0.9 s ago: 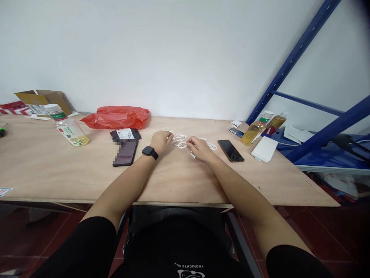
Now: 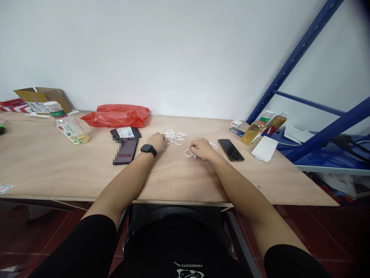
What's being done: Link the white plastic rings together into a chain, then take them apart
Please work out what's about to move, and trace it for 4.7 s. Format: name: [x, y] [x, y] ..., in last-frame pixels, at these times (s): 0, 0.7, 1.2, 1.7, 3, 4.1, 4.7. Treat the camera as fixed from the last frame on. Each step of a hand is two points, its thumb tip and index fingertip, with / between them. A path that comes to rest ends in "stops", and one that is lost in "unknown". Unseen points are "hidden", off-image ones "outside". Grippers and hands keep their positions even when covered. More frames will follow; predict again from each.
white plastic ring: [164, 146] [180, 150] [180, 143] [186, 145] [186, 144] [189, 147] [192, 156]
left hand: [168, 139]/[164, 140] [179, 142]/[180, 142] [179, 137]/[178, 140] [180, 139]/[178, 140] [187, 146]/[189, 141] [179, 137]/[178, 138] [168, 141]/[167, 141]
right hand: [193, 147]/[190, 150] [183, 147]/[180, 143] [183, 148]/[180, 142] [188, 142]/[186, 144] [189, 143]/[183, 141] [186, 150]/[183, 143] [184, 155]/[189, 153]

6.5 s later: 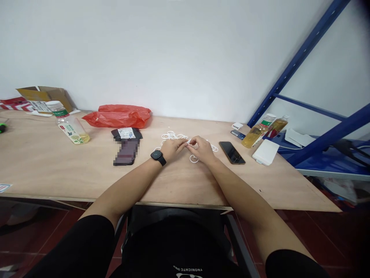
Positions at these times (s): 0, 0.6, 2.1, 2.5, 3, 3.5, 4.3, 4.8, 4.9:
white plastic ring: hidden hidden hidden [170, 145] [180, 148] [182, 148] [181, 150] [187, 149] [190, 150]
left hand: [187, 144]/[189, 142] [187, 146]/[190, 137] [171, 150]/[168, 146] [175, 148]/[175, 145] [182, 148]/[182, 147] [184, 149]/[185, 148] [184, 147]/[182, 146] [172, 139]/[171, 139] [170, 140]/[168, 141]
right hand: [188, 145]/[189, 143] [189, 144]/[188, 142] [187, 150]/[185, 150] [185, 149]/[183, 147] [182, 151]/[180, 149] [182, 150]/[181, 149] [184, 148]/[181, 144] [191, 146]/[186, 143] [194, 147]/[188, 146]

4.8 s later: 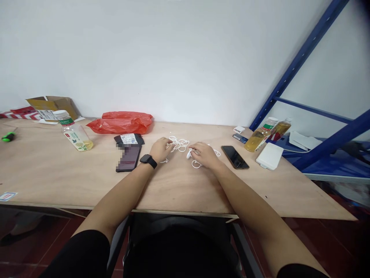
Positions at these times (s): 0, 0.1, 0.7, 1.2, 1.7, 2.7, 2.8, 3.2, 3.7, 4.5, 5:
white plastic ring: hidden hidden hidden hidden hidden [167, 160] [170, 160] [183, 156] [184, 156] [181, 164] [181, 164]
left hand: [174, 145]/[173, 144] [172, 145]/[169, 146] [168, 151]/[170, 151] [175, 149]/[177, 147] [181, 150]/[182, 150] [169, 162]/[167, 159] [171, 159]/[168, 159] [185, 155]/[183, 157] [187, 154]/[185, 158] [185, 155]/[184, 156] [180, 154]/[181, 155]
right hand: [193, 151]/[188, 148] [196, 152]/[189, 151] [193, 153]/[188, 153] [188, 158]/[186, 154] [189, 154]/[185, 144] [189, 157]/[188, 155] [188, 157]/[187, 153] [181, 159]/[180, 155] [183, 158]/[182, 157] [186, 157]/[180, 153] [187, 158]/[181, 154]

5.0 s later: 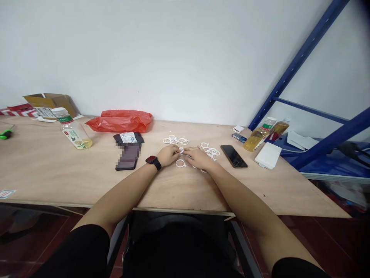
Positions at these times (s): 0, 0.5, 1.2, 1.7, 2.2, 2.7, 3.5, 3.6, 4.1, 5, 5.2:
white plastic ring: [181, 151] [185, 152] [181, 151] [182, 149] [182, 149] [186, 157] stops
white plastic ring: hidden hidden hidden hidden [174, 149] [173, 154] [180, 152] [180, 153] [181, 152] [185, 152] [185, 153]
left hand: [180, 153]/[181, 154] [176, 152]/[174, 152] [184, 155]/[187, 147] [185, 153]/[184, 145] [181, 153]/[180, 142] [170, 150]/[171, 151] [181, 148]/[181, 149] [181, 148]/[181, 149] [181, 148]/[181, 149] [177, 148]/[177, 145] [177, 151]/[177, 146]
right hand: [186, 157]/[180, 153] [188, 156]/[184, 155] [186, 153]/[184, 149] [186, 150]/[185, 150] [188, 150]/[185, 150] [190, 151]/[186, 148] [187, 151]/[182, 151] [187, 151]/[182, 151] [188, 152]/[182, 150] [190, 151]/[187, 151] [191, 151]/[188, 152]

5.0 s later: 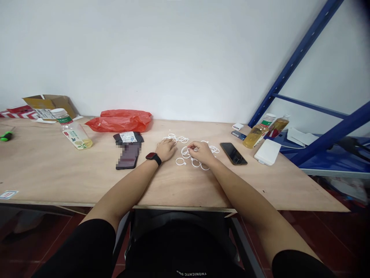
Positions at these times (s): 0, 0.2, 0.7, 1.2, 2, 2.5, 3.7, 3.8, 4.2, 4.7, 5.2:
white plastic ring: hidden hidden [172, 143] [184, 146] [184, 147] [184, 154] hidden hidden hidden hidden hidden
white plastic ring: hidden hidden hidden [161, 142] [164, 143] [165, 144] [183, 149] [184, 149] [185, 148] [186, 148] [186, 153]
left hand: [177, 146]/[177, 144] [177, 149]/[176, 144] [176, 145]/[176, 146] [184, 151]/[185, 151] [171, 143]/[169, 140] [167, 145]/[165, 145] [184, 150]/[186, 149] [184, 151]/[187, 149] [187, 152]/[188, 148] [188, 149]/[188, 148] [176, 148]/[176, 144]

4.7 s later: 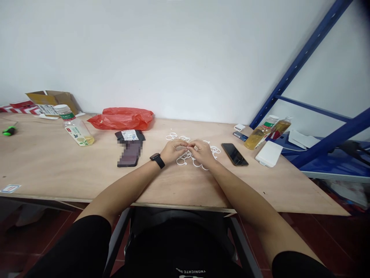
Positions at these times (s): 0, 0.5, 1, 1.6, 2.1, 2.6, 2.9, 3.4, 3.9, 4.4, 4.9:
white plastic ring: hidden [173, 144] [183, 143] [185, 145] [184, 145] [183, 153] [183, 153] hidden hidden hidden hidden
white plastic ring: hidden hidden hidden [170, 138] [170, 138] [171, 139] [175, 142] [185, 144] stops
left hand: [189, 149]/[189, 147] [176, 147]/[177, 144] [182, 147]/[183, 147] [181, 146]/[182, 145] [181, 146]/[181, 147] [176, 147]/[173, 143] [175, 145]/[176, 145] [185, 149]/[185, 149] [185, 152]/[187, 143] [185, 152]/[186, 146] [185, 152]/[186, 147]
right hand: [188, 146]/[187, 148] [192, 150]/[187, 150] [189, 148]/[185, 139] [187, 148]/[185, 140] [187, 148]/[185, 144] [187, 153]/[188, 153] [187, 152]/[185, 149] [189, 147]/[186, 144] [189, 149]/[186, 148] stops

